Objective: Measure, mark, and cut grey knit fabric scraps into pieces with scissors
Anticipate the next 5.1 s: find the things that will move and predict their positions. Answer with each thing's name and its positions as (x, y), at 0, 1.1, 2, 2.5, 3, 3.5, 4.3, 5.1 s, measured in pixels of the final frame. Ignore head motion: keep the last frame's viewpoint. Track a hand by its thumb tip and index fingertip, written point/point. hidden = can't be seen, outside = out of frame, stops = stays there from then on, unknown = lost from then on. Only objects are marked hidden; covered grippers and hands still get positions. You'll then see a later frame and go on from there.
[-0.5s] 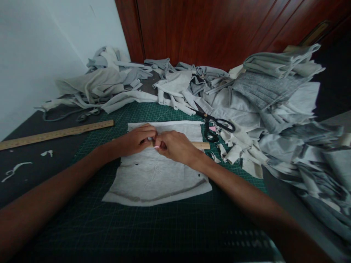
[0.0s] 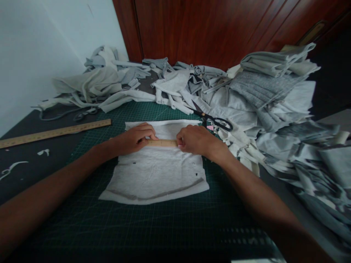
pink tailor's chalk: (179, 146) (175, 145) (143, 145) (135, 145) (135, 143) (164, 145) (147, 145) (133, 143)
left hand: (145, 139)/(156, 141) (147, 138)/(155, 142) (139, 137)/(139, 140) (138, 139)/(136, 141) (138, 141)/(137, 141) (138, 137)/(143, 139) (139, 138)/(143, 140) (135, 135)/(136, 140)
right hand: (182, 146)/(182, 147) (181, 148)/(177, 149) (143, 146)/(145, 148) (135, 146)/(136, 147) (136, 144)/(136, 146) (166, 147)/(165, 149) (149, 146)/(148, 149) (132, 145)/(134, 147)

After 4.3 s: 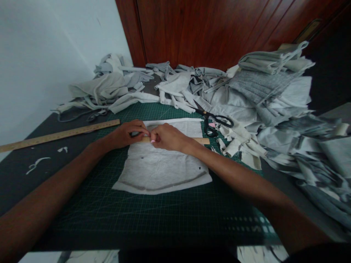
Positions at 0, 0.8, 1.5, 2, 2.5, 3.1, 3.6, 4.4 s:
pink tailor's chalk: (152, 142) (140, 139) (155, 131) (154, 132) (140, 140) (134, 143) (140, 141) (135, 142)
right hand: (155, 143)/(154, 145) (139, 141)/(141, 143) (152, 133)/(156, 133) (151, 135)/(155, 135) (140, 141)/(141, 142) (134, 143)/(135, 144) (141, 141)/(140, 143) (134, 142)/(137, 144)

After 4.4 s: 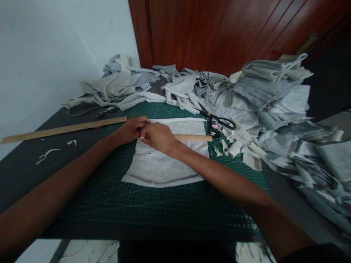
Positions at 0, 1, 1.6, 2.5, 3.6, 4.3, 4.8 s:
short wooden ruler: (166, 137) (166, 137) (169, 138) (167, 136) (164, 135) (161, 116) (153, 110)
pink tailor's chalk: (141, 138) (182, 139) (139, 137) (141, 138) (179, 120) stops
left hand: (149, 133)/(148, 135) (150, 128)/(151, 134) (149, 132)/(149, 131) (149, 132)/(148, 134) (154, 139)/(154, 135) (148, 125)/(149, 114) (142, 120)/(141, 109)
right hand: (141, 139)/(143, 140) (182, 140)/(182, 142) (138, 137)/(140, 139) (141, 137)/(143, 138) (219, 121)/(219, 122) (213, 124)/(218, 123) (227, 121)/(226, 122)

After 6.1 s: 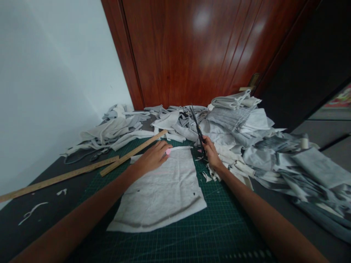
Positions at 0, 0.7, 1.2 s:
pink tailor's chalk: (168, 151) (165, 142) (165, 143)
left hand: (167, 154)/(171, 151) (165, 143)/(169, 142) (163, 145)/(169, 141)

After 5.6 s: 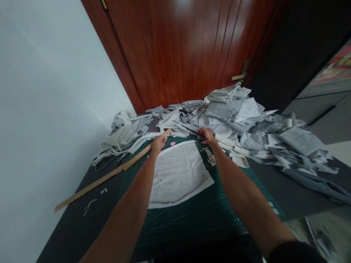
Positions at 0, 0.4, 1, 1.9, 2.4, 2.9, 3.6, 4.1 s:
black scissors: (195, 133) (192, 136) (191, 134) (192, 134) (195, 133) (197, 131) (202, 123) (205, 116)
light grey knit fabric piece: (177, 174) (177, 174) (177, 174) (177, 174) (178, 168) (179, 169) (178, 169) (178, 162)
left hand: (172, 137)/(171, 135) (173, 138)/(171, 135) (175, 141)/(174, 143) (178, 148)/(176, 148) (176, 141)/(174, 142) (179, 146)/(176, 147) (179, 142)/(176, 143) (212, 167)/(206, 167)

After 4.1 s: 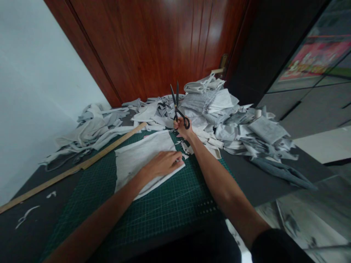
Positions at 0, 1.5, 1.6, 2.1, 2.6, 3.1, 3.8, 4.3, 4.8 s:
black scissors: (177, 109) (200, 181) (196, 180) (190, 180) (184, 179) (184, 179) (178, 176) stops
light grey knit fabric piece: (147, 159) (131, 177) (131, 177) (131, 177) (130, 178) (130, 179) stops
left hand: (182, 162)/(177, 163) (149, 199)/(154, 202) (149, 199)/(154, 202) (149, 202)/(153, 205) (147, 202)/(152, 205) (151, 206)/(155, 206) (191, 184)/(190, 164) (195, 183)/(193, 176) (196, 185)/(193, 175)
right hand: (178, 112)/(178, 120) (210, 183)/(217, 193) (205, 185)/(213, 193) (200, 181)/(206, 192) (193, 177)/(200, 192) (191, 184)/(200, 191) (190, 188)/(202, 190) stops

